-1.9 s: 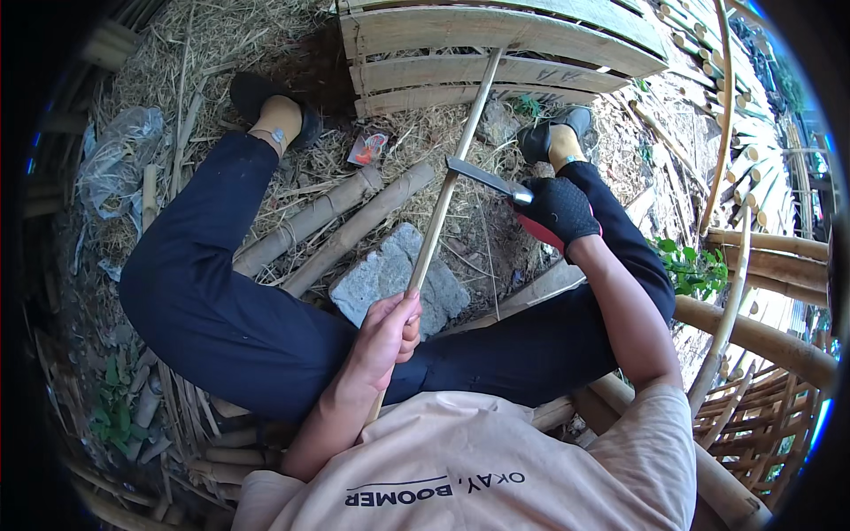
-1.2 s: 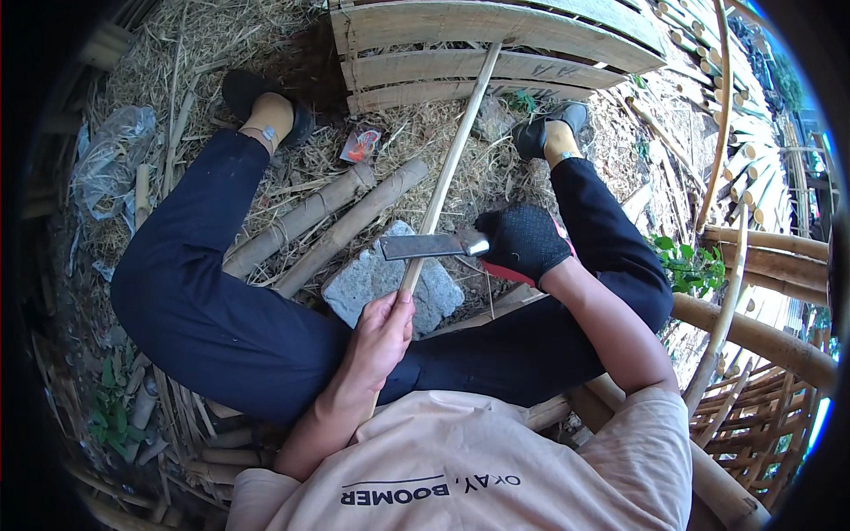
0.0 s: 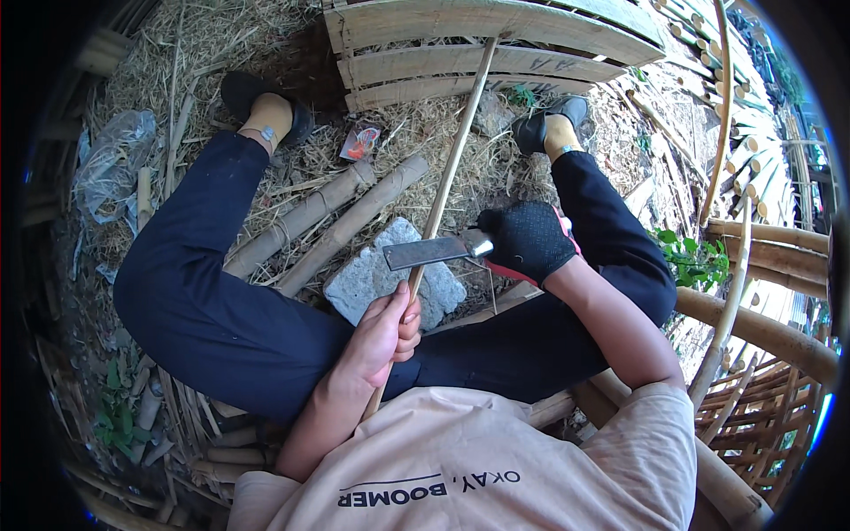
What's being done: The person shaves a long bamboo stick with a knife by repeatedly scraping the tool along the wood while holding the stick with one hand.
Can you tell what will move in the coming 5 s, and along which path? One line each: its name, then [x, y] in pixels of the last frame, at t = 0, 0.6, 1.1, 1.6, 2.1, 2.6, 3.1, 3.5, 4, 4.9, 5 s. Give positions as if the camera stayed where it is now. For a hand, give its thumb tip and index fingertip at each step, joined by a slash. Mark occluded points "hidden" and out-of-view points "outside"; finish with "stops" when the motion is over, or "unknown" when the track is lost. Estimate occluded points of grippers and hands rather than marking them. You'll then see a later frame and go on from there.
knife with flat steel blade: [445, 250] [468, 190] [443, 243] [488, 175] [466, 202] [473, 181] [441, 230] [495, 159] [536, 138] [456, 181] [476, 148]
left hand: [403, 281]/[405, 318] [406, 283]/[411, 315] [414, 291]/[412, 317] [418, 284]/[415, 313] [414, 286]/[414, 318] [414, 283]/[415, 313] [420, 288]/[414, 317] [423, 292]/[417, 317] [425, 292]/[416, 315] [398, 281]/[398, 322] [400, 284]/[398, 324]
right hand: [487, 249]/[491, 236] [490, 219]/[507, 202] [484, 250]/[487, 238] [500, 198]/[514, 195] [490, 215]/[497, 207] [481, 205]/[497, 200] [477, 238]/[481, 226] [520, 180]/[526, 181] [551, 163]/[563, 161] [495, 190]/[503, 188] [506, 175]/[514, 174]

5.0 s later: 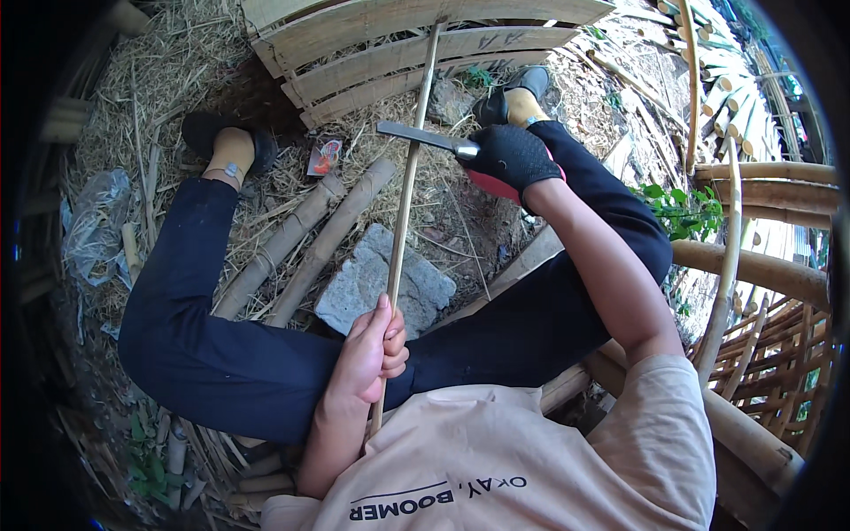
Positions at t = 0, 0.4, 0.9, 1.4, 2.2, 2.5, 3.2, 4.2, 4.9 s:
knife with flat steel blade: [434, 139] [454, 111] [412, 195] [429, 152] [426, 162] [431, 153] [433, 147] [425, 149] [442, 129]
right hand: [470, 160]/[478, 158] [473, 139]/[490, 129] [450, 198]/[459, 188] [470, 161]/[476, 159] [470, 177]/[470, 174] [477, 162]/[477, 161] [464, 163]/[476, 154] [458, 163]/[465, 157] [469, 150]/[476, 145]

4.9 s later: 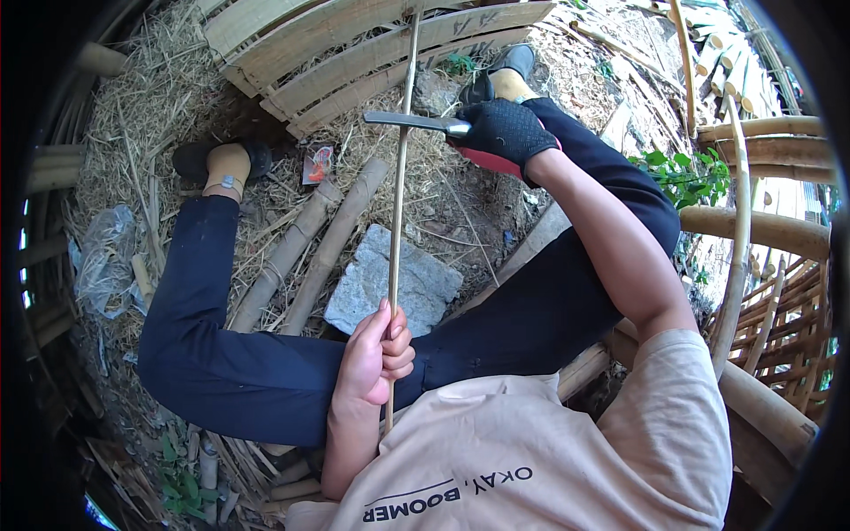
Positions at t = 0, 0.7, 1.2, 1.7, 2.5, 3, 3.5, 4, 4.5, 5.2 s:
knife with flat steel blade: [425, 122] [439, 101] [417, 145] [441, 92] [443, 84] [415, 131] [415, 125] [471, 64] [429, 99] [443, 103]
right hand: [454, 139]/[463, 133] [470, 121]/[474, 118] [453, 148]/[458, 140] [476, 110]/[478, 106] [478, 111]/[480, 103] [459, 131]/[463, 121] [453, 135]/[460, 121] [485, 98]/[495, 89] [462, 117]/[475, 107] [485, 123]/[482, 104]

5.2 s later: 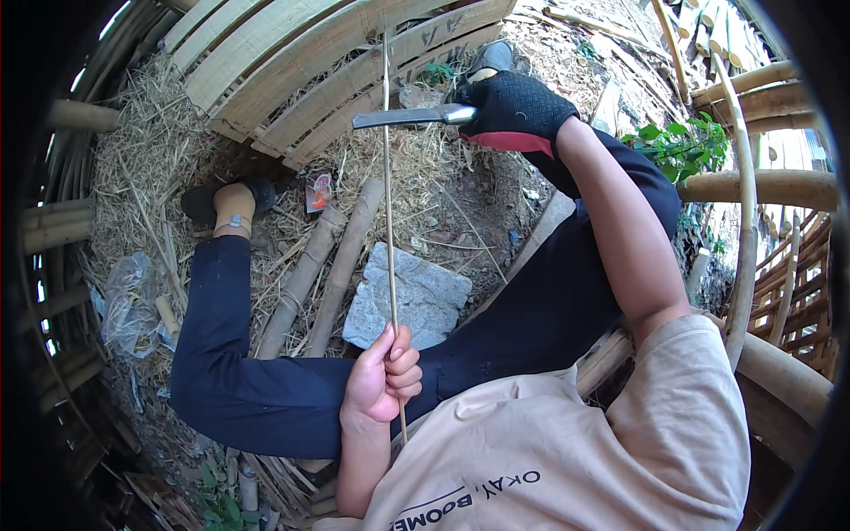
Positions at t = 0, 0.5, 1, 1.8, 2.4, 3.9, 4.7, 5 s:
long bamboo stick: [389, 234] [394, 272] [374, 262] [354, 261] [359, 247] [368, 259] [377, 241] [368, 245]
knife with flat steel blade: [424, 115] [419, 171] [406, 156] [436, 62] [404, 123] [398, 138] [395, 139] [395, 156]
left hand: [387, 321]/[391, 353] [381, 381]/[380, 411] [369, 396]/[374, 430] [364, 409]/[372, 441] [369, 392]/[380, 424] [377, 415]/[393, 447] [380, 369]/[395, 401] unknown
right hand: [466, 129]/[462, 110] [460, 168]/[462, 155] [449, 164]/[453, 151] [466, 94]/[475, 74] [446, 138]/[452, 121] [438, 146]/[446, 134] [436, 150]/[442, 133] [433, 161]/[440, 140]

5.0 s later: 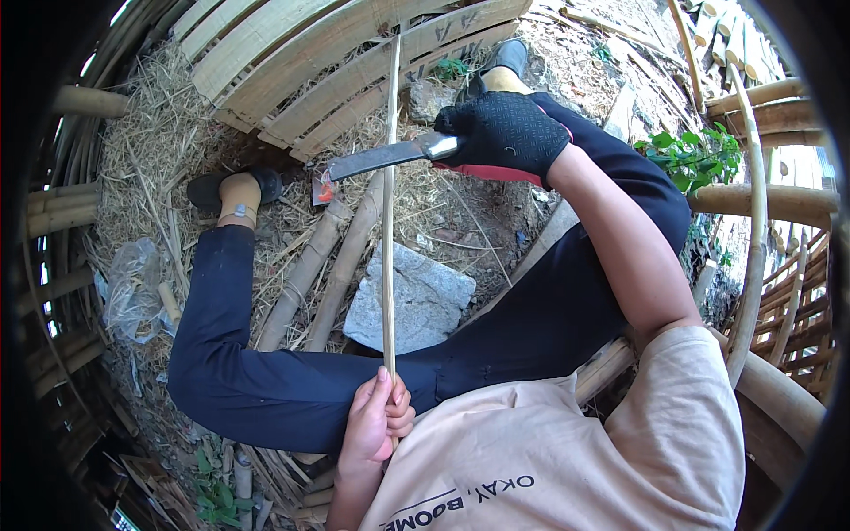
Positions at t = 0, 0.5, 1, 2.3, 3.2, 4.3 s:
long bamboo stick: [373, 241] [357, 249] [383, 237] [370, 256] [368, 251] [384, 249]
knife with flat steel blade: [404, 153] [400, 158] [379, 233] [408, 148] [393, 210] [405, 228]
right hand: [443, 160]/[451, 138] [434, 173]/[444, 151] [415, 239]/[429, 220] [433, 172]/[452, 159] [423, 222]/[435, 201] [447, 215]/[444, 208]

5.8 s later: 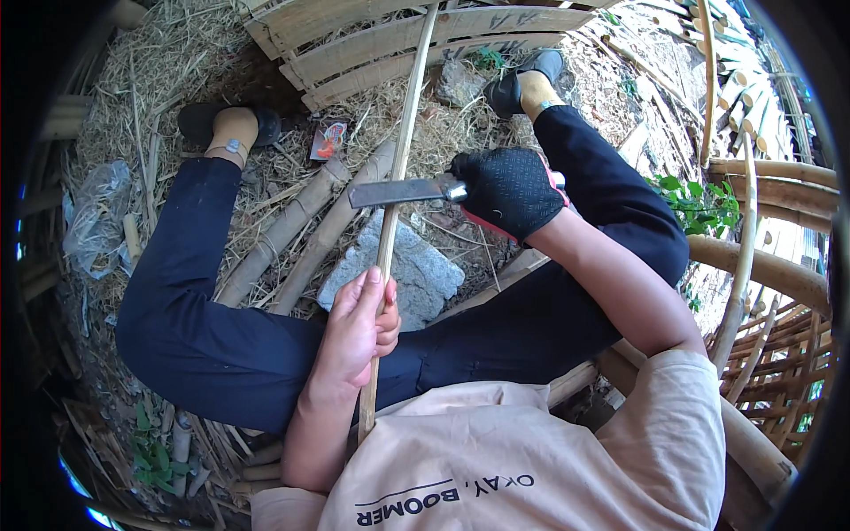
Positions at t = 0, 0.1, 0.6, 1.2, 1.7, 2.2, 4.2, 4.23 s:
knife with flat steel blade: [420, 190] [431, 166] [440, 155] [434, 181] [427, 215] [431, 153] [408, 207] [408, 206]
right hand: [470, 187]/[468, 183] [479, 169]/[479, 166] [481, 158]/[482, 154] [481, 176]/[477, 171] [471, 181]/[470, 175] [478, 152]/[477, 149] [454, 211]/[459, 204] [456, 209]/[458, 203]

